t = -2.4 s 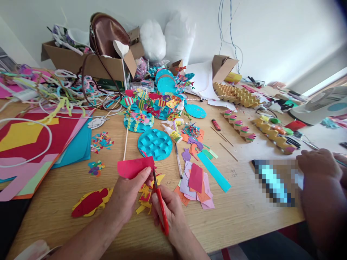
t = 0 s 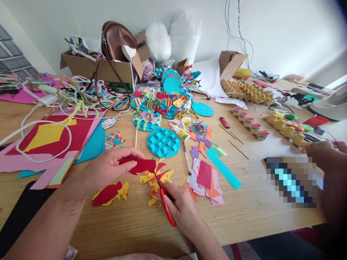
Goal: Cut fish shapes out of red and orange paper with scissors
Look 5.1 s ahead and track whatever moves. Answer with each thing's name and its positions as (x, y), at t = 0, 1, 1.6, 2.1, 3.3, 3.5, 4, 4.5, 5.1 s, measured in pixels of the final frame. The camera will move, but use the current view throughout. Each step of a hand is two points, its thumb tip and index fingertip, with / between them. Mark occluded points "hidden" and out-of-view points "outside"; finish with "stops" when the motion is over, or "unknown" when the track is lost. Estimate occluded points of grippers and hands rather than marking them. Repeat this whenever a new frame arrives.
red-handled scissors: (163, 196) (175, 194) (179, 192) (179, 192) (182, 195) (182, 196) (181, 194) (179, 193) (174, 192)
red paper fish cutout: (141, 165) (152, 179) (161, 183) (160, 183) (166, 184) (166, 185) (164, 185) (162, 185) (151, 185)
left hand: (139, 163)/(144, 161) (166, 163)/(158, 168) (173, 166)/(165, 173) (170, 167)/(165, 172) (174, 167)/(170, 172) (174, 168)/(171, 173) (172, 168)/(169, 173) (171, 168)/(167, 175) (165, 172)/(159, 178)
right hand: (159, 192)/(168, 203) (166, 188)/(170, 205) (173, 185)/(171, 201) (172, 185)/(170, 201) (173, 183)/(170, 200) (173, 184)/(170, 201) (173, 185)/(171, 201) (173, 185)/(171, 202) (165, 188)/(173, 207)

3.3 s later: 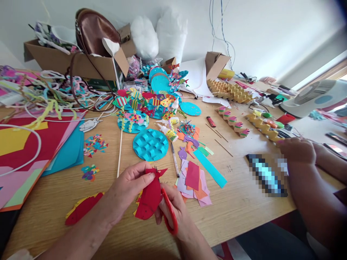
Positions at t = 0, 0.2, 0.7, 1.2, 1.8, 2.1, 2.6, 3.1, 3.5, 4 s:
red-handled scissors: (168, 204) (168, 204) (166, 202) (165, 201) (159, 200) (157, 205) (149, 208) (156, 217) (177, 183) (171, 153)
red paper fish cutout: (150, 194) (150, 195) (148, 195) (146, 195) (134, 197) (126, 200) (115, 200) (123, 188) (129, 179) (138, 152)
left hand: (159, 173)/(155, 180) (159, 174)/(156, 180) (156, 175)/(154, 181) (156, 175)/(151, 183) (149, 180)/(143, 186) (142, 185)/(135, 190) (131, 188)/(126, 197) unknown
right hand: (158, 192)/(156, 209) (157, 193)/(155, 210) (158, 194)/(157, 210) (157, 194)/(157, 211) (150, 198)/(159, 217) (144, 203)/(162, 217) (143, 208)/(159, 219) (147, 218)/(157, 236) (153, 200)/(163, 191) (150, 160)/(158, 157)

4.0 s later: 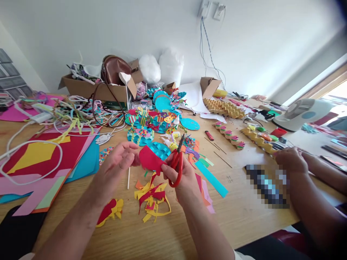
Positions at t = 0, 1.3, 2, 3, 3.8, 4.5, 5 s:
red-handled scissors: (177, 160) (150, 191) (152, 190) (152, 190) (153, 192) (155, 194) (156, 195)
red paper fish cutout: (151, 160) (127, 157) (131, 157) (132, 158) (134, 156) (137, 156) (138, 156)
left hand: (137, 153)/(141, 150) (138, 160)/(138, 162) (142, 162)/(142, 163) (141, 163)/(142, 166) (142, 164)/(143, 165) (144, 164)/(145, 165) (144, 166)/(146, 166)
right hand: (160, 165)/(166, 164) (140, 182)/(145, 197) (143, 181)/(149, 197) (144, 180)/(150, 198) (143, 185)/(152, 201) (144, 188)/(154, 203) (145, 191)/(155, 204)

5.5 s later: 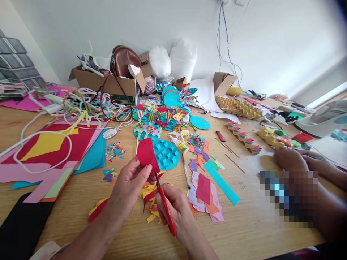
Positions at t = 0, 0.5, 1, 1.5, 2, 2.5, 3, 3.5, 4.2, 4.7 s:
red-handled scissors: (163, 198) (163, 198) (163, 199) (162, 201) (166, 200) stops
red paper fish cutout: (147, 155) (149, 156) (150, 157) (150, 158) (149, 159) (151, 163) (152, 163) (153, 164) stops
left hand: (152, 166)/(154, 169) (152, 165)/(155, 168) (151, 165)/(154, 172) (152, 164)/(153, 165) (156, 164)/(154, 164) (159, 168)/(157, 170) (160, 168)/(159, 169) (162, 169)/(159, 170) (159, 169)/(157, 171) (159, 170)/(158, 171)
right hand: (153, 192)/(163, 209) (154, 195)/(164, 210) (153, 197)/(165, 211) (154, 197)/(164, 211) (156, 192)/(161, 211) (159, 190)/(159, 208) (157, 191)/(160, 207) (158, 191)/(161, 210) (158, 192)/(162, 209) (157, 194)/(164, 213)

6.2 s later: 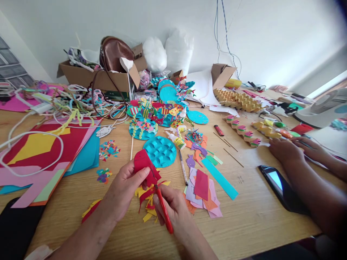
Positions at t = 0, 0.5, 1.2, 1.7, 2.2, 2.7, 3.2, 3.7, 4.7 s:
red-handled scissors: (161, 200) (160, 200) (164, 204) (168, 203) (167, 203) stops
red paper fish cutout: (146, 165) (145, 166) (150, 174) (157, 180) (155, 178) (156, 180) stops
left hand: (151, 168)/(152, 169) (150, 168)/(151, 170) (150, 166)/(144, 165) (155, 172)/(153, 175) (155, 170)/(150, 175) (156, 172)/(152, 179) stops
right hand: (150, 192)/(157, 209) (150, 195)/(159, 209) (153, 193)/(157, 210) (158, 190)/(154, 207) stops

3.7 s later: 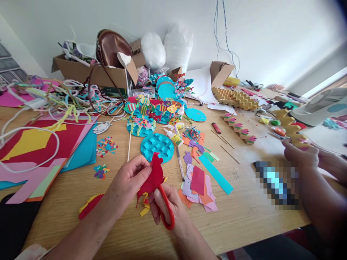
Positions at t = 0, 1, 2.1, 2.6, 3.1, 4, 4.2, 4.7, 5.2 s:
red-handled scissors: (164, 199) (164, 199) (161, 203) (160, 204) (159, 204) (161, 200) (161, 199) (160, 198) (167, 206)
red paper fish cutout: (153, 176) (153, 176) (145, 183) (142, 185) (140, 184) (147, 177) (148, 175) (144, 172) (136, 169)
left hand: (153, 167)/(148, 176) (154, 167)/(149, 176) (148, 172)/(143, 179) (145, 175)/(140, 180) (145, 175)/(139, 180) (148, 169)/(144, 171) (147, 167)/(143, 170) (146, 167)/(139, 160) (136, 163)/(130, 164)
right hand: (155, 187)/(152, 205) (155, 186)/(154, 208) (150, 191)/(153, 211) (147, 194)/(152, 212) (146, 198)/(158, 213) (147, 192)/(157, 208) (147, 191)/(155, 208) (149, 188)/(153, 207) (161, 201)/(169, 221)

